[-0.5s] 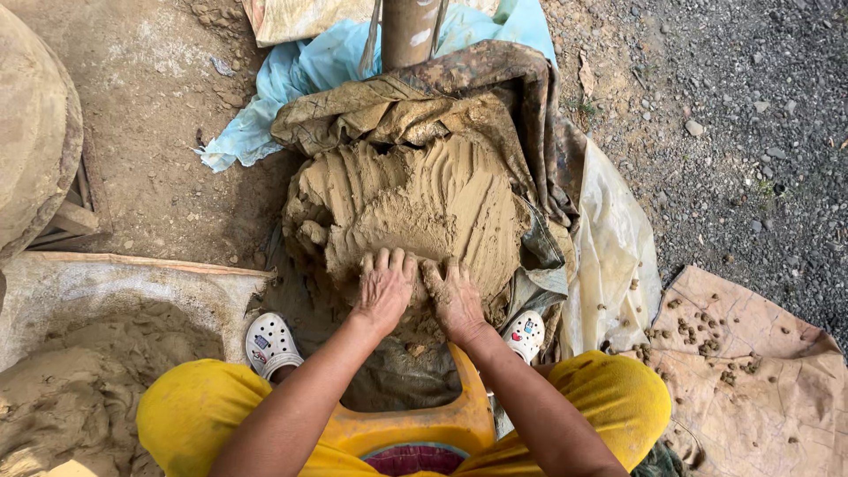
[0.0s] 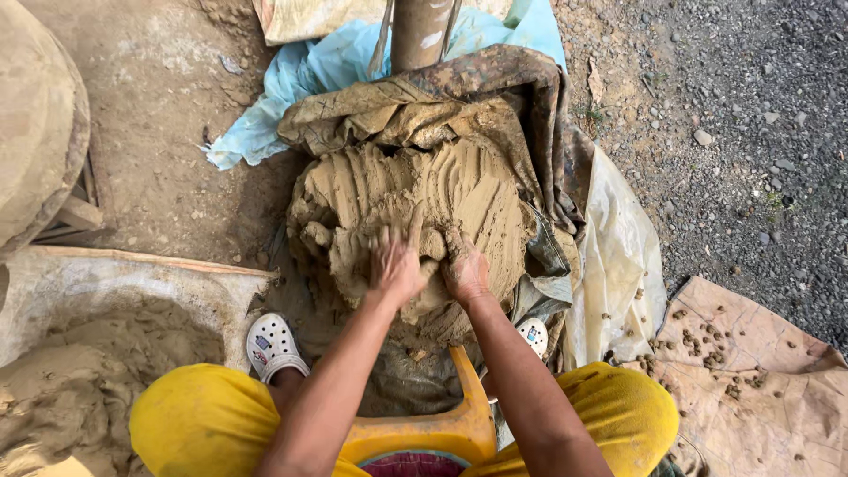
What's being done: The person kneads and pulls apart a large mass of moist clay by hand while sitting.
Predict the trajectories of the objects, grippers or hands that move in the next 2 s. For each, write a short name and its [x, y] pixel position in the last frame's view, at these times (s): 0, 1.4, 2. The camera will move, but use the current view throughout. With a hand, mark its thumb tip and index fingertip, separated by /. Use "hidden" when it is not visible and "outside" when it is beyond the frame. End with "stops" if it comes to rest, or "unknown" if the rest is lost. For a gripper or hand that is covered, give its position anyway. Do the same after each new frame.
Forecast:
left hand: [418, 259]/[415, 205] [432, 228]/[425, 165] [411, 304]/[419, 253]
right hand: [443, 256]/[448, 226] [435, 311]/[447, 298] [445, 230]/[482, 201]

